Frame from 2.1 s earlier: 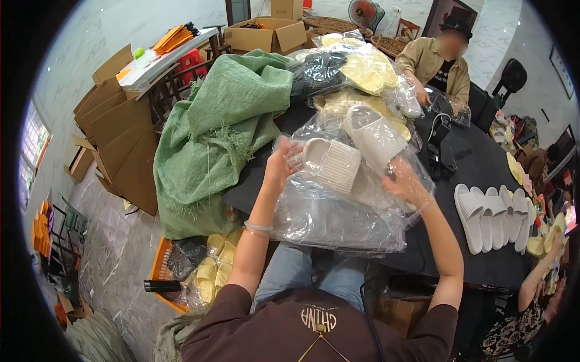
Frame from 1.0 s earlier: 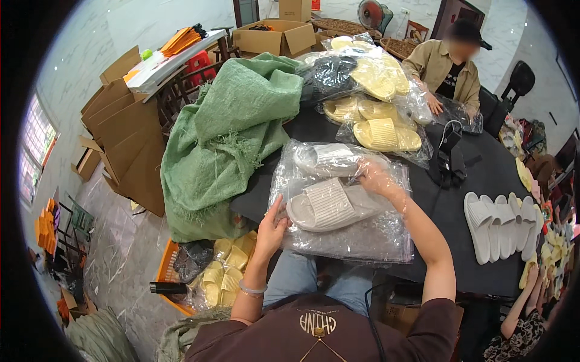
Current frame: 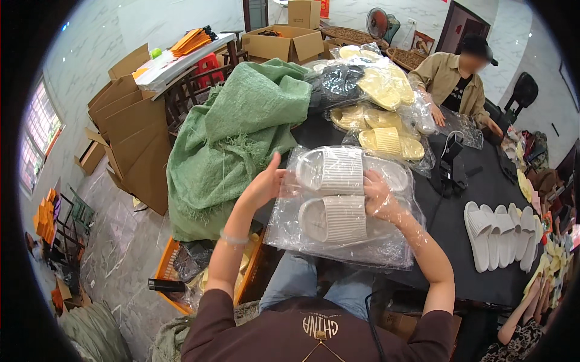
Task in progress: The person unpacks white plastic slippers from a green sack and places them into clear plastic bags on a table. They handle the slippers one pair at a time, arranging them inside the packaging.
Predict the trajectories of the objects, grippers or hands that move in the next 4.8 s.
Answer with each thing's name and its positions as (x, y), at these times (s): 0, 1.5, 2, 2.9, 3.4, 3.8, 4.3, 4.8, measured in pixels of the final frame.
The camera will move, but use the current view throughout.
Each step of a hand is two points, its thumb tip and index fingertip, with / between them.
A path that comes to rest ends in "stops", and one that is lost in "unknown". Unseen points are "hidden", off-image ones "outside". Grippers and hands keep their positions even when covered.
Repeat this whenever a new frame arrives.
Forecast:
pair of white plastic slippers: (349, 195) (358, 213) (358, 207) stops
clear plastic bag: (346, 197) (351, 213) (342, 204) (355, 210) (355, 210) (355, 210) (353, 210) (347, 207)
left hand: (279, 156)/(297, 174) (299, 177)/(304, 185) (296, 158)/(295, 152) (314, 193)/(309, 175) (317, 193)/(312, 175) (313, 193)/(308, 174) (321, 198)/(308, 171) (285, 200)/(280, 199)
right hand: (359, 199)/(349, 186) (359, 219)/(355, 205) (358, 211)/(359, 205) (439, 163)/(448, 157) (442, 168)/(445, 164) (411, 213)/(418, 192) (416, 181)/(415, 180) (378, 224)/(373, 203)

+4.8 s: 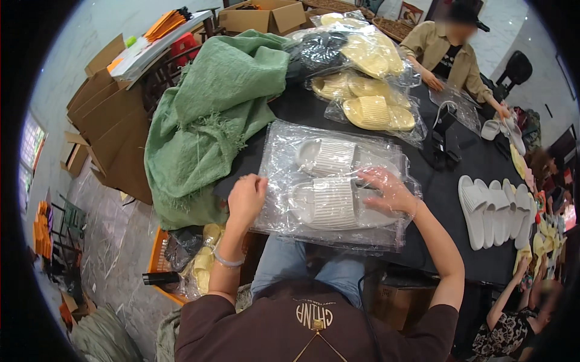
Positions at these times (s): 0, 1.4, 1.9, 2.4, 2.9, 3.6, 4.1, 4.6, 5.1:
pair of white plastic slippers: (344, 182) hidden hidden hidden (345, 132) (321, 158) (279, 192) (301, 196) (360, 192)
clear plastic bag: (332, 184) (341, 110) (336, 180) (334, 184) (329, 199) (326, 187) (342, 185) (347, 179) (329, 188)
left hand: (265, 180)/(260, 178) (243, 110)/(248, 108) (270, 140)/(265, 146) (263, 156)/(254, 167) (269, 193)/(258, 199) (268, 216)/(254, 225) (256, 208)/(251, 197) (252, 204)/(248, 197) (257, 202)/(247, 205)

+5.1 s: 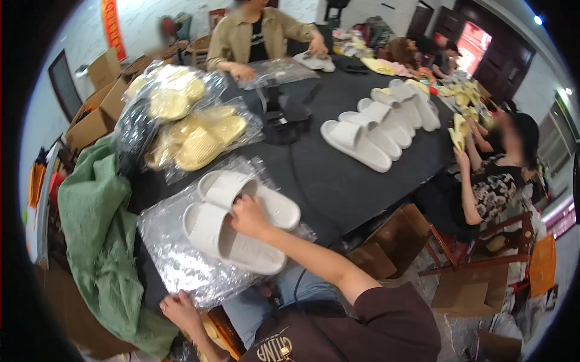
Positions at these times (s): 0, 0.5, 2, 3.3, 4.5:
pair of white plastic slippers: (240, 220) (243, 216) (300, 188) (337, 184) (169, 252)
left hand: (180, 290)/(176, 298) (167, 225)/(155, 231) (170, 241)/(163, 243) (194, 254)/(174, 233) (184, 272)/(172, 259)
right hand: (234, 218)/(236, 209) (239, 211)/(239, 203) (304, 200)/(315, 180) (349, 192)/(356, 171) (175, 244)/(169, 235)

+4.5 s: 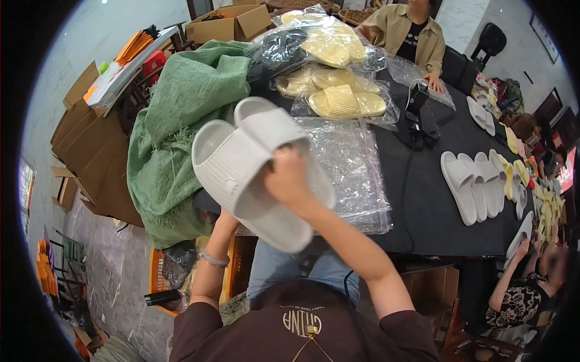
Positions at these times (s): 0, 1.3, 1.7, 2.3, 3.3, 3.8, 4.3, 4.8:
pair of white plastic slippers: (263, 170) (360, 172) (434, 172) (440, 198) (454, 195) stops
left hand: (252, 195)/(249, 178) (259, 186)/(243, 165) stops
right hand: (274, 167)/(273, 156) (356, 161)/(363, 158) (439, 173)/(442, 162) (447, 194)/(448, 191) (453, 193)/(459, 191) (457, 193)/(463, 191) (463, 185)/(472, 178) (373, 192)/(367, 183)

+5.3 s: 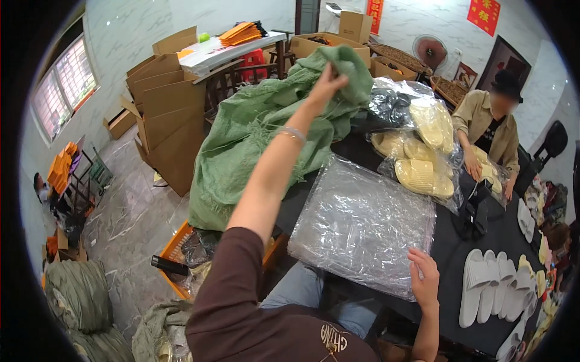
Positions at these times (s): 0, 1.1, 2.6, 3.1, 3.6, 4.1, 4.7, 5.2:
green woven sack: (267, 131) (283, 144) (294, 146) (297, 140) (308, 149) (299, 146) stops
left hand: (339, 80)/(333, 71) (333, 202)/(339, 196) (315, 87)/(318, 71) (317, 73)/(316, 59) (319, 104)/(328, 97) (336, 220)/(320, 196) (338, 229)/(328, 206) (338, 229)/(331, 210)
right hand: (414, 265)/(411, 257) (356, 159)/(361, 149) (357, 185)/(341, 185) (363, 182)/(354, 180) (365, 179)/(356, 177) stops

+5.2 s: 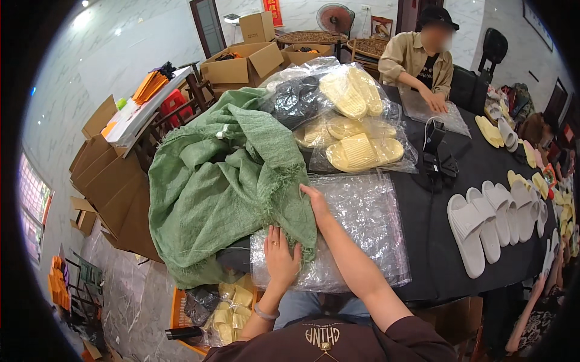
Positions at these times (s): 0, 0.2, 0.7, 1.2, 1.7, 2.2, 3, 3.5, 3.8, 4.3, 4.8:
green woven sack: (229, 184) (230, 183) (230, 183) (228, 183) (229, 183) (227, 183) (207, 196) (216, 181) (217, 184) (210, 188) (227, 183)
right hand: (302, 186)/(294, 184) (302, 186)/(294, 184) (302, 186)/(294, 185) (302, 186)/(294, 185) (302, 186)/(294, 185) (300, 188)/(296, 183) (260, 197)/(265, 183) (256, 170)/(270, 167) (258, 168)/(273, 159) (263, 68)/(258, 72) (247, 143)/(258, 106)

